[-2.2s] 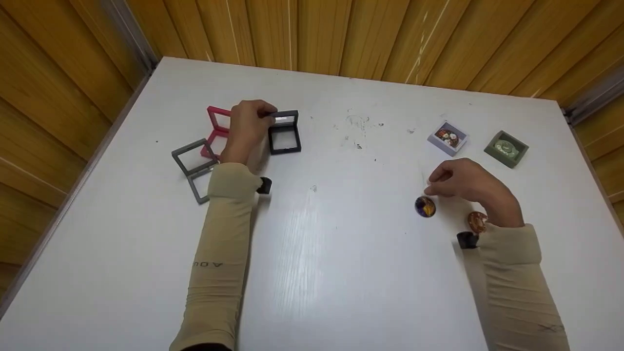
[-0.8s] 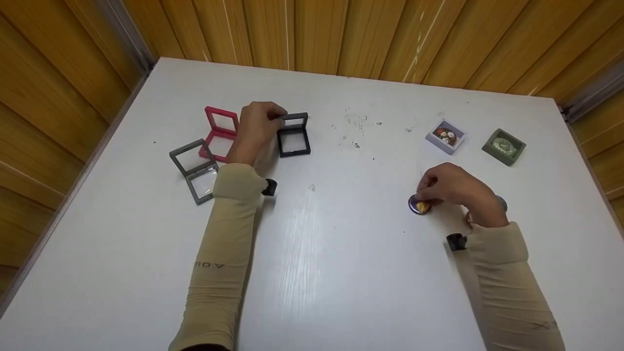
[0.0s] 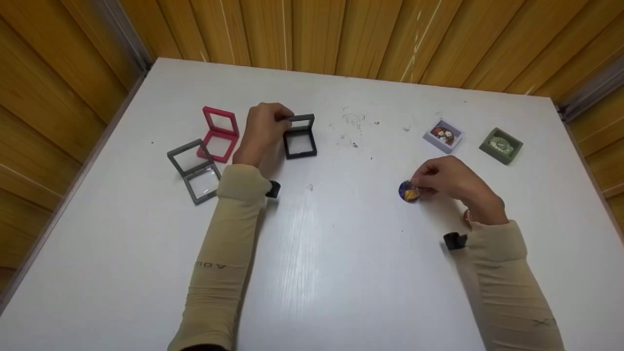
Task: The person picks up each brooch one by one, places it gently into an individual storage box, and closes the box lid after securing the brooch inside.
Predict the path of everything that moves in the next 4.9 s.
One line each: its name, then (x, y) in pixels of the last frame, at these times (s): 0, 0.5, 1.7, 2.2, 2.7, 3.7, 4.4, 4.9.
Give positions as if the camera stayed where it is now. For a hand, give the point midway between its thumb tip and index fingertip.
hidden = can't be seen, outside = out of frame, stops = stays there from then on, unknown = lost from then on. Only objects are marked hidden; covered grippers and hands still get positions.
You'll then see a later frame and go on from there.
black hinged display box: (299, 137) (307, 140) (325, 148) (332, 153) (340, 157) (350, 164) (359, 171) (365, 177)
dark blue and yellow round brooch: (409, 191) (408, 180) (405, 172) (402, 171) (400, 172) (396, 174) (390, 176) (384, 177)
left hand: (296, 121) (304, 123) (324, 133) (332, 138) (340, 143) (349, 149) (359, 155) (366, 160)
right hand: (419, 186) (419, 174) (418, 167) (416, 168) (414, 169) (409, 170) (404, 172) (398, 173)

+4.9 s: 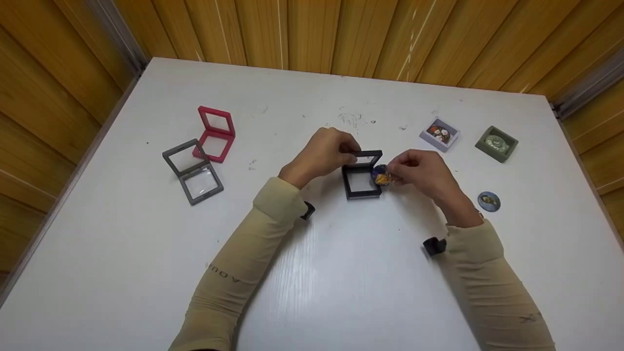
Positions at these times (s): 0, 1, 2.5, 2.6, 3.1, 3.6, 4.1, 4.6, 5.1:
dark blue and yellow round brooch: (381, 175) (368, 186) stops
left hand: (363, 159) (370, 165) (370, 166) (369, 166) (369, 166) (369, 166) (370, 171) stops
right hand: (395, 171) (381, 181) (388, 180) (390, 180) (391, 185) (392, 187) stops

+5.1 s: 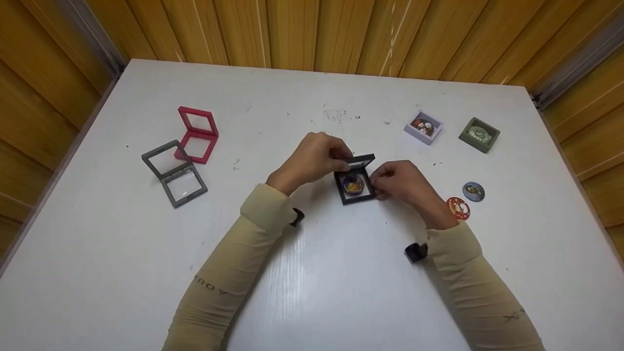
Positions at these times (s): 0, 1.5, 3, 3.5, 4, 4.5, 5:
left hand: (355, 167) (356, 184) (353, 197) (353, 198) (352, 200) (355, 202) (346, 179)

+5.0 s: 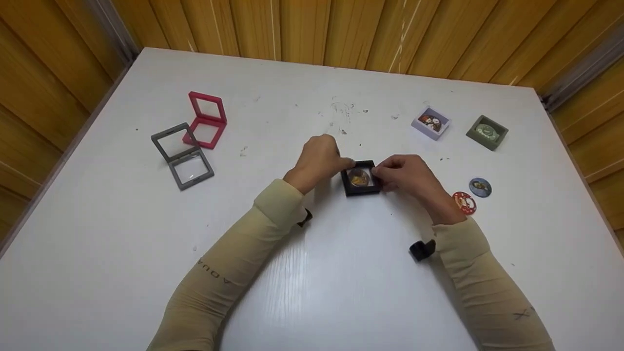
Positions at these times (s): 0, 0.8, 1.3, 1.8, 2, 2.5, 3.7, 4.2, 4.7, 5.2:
black hinged display box: (361, 178) (362, 174) (362, 174) (361, 174) (361, 174) (362, 174) (363, 166) (368, 150) (375, 138) (383, 129)
dark blue and yellow round brooch: (360, 178) (361, 175) (361, 175) (361, 175) (361, 175) (361, 174) (362, 167) (366, 150) (374, 138) (381, 129)
left hand: (352, 169) (354, 173) (354, 172) (355, 172) (355, 171) (355, 170) (309, 114) (243, 103) (203, 119) (194, 129)
right hand: (380, 175) (382, 176) (382, 176) (382, 176) (382, 176) (382, 175) (384, 166) (390, 151) (399, 141) (407, 132)

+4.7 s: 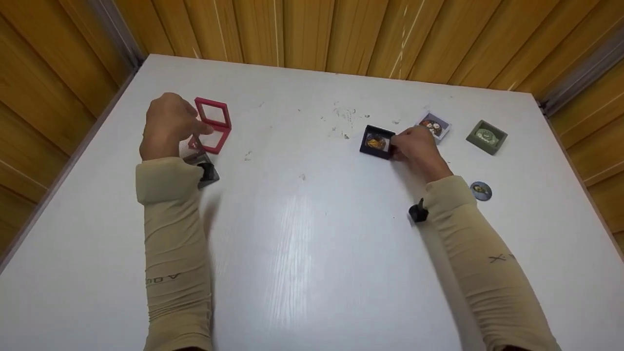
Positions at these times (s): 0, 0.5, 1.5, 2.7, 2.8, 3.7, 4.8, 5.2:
black hinged display box: (377, 142) (385, 133) (388, 126) stops
dark blue and yellow round brooch: (376, 142) (383, 133) (386, 126) stops
gray hinged display box: (198, 166) (189, 161) (202, 158) (238, 153) (240, 153) (261, 147) (269, 150) (273, 151)
left hand: (210, 125) (200, 134) (206, 133) (245, 133) (247, 133) (261, 132) (270, 134) (273, 136)
right hand: (401, 145) (409, 137) (412, 131) (404, 150) (403, 150) (409, 155) (456, 161) (470, 166)

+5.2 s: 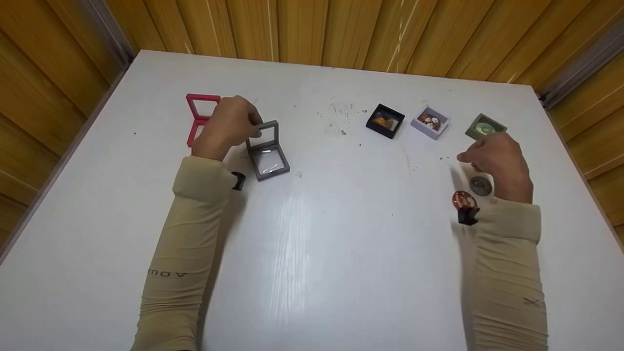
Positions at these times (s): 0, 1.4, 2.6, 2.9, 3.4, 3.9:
light blue round brooch: (480, 185) (483, 185) (471, 178) (466, 175) (459, 168) (457, 166)
right hand: (470, 161) (486, 182) (479, 171) (474, 168) (466, 162) (461, 160)

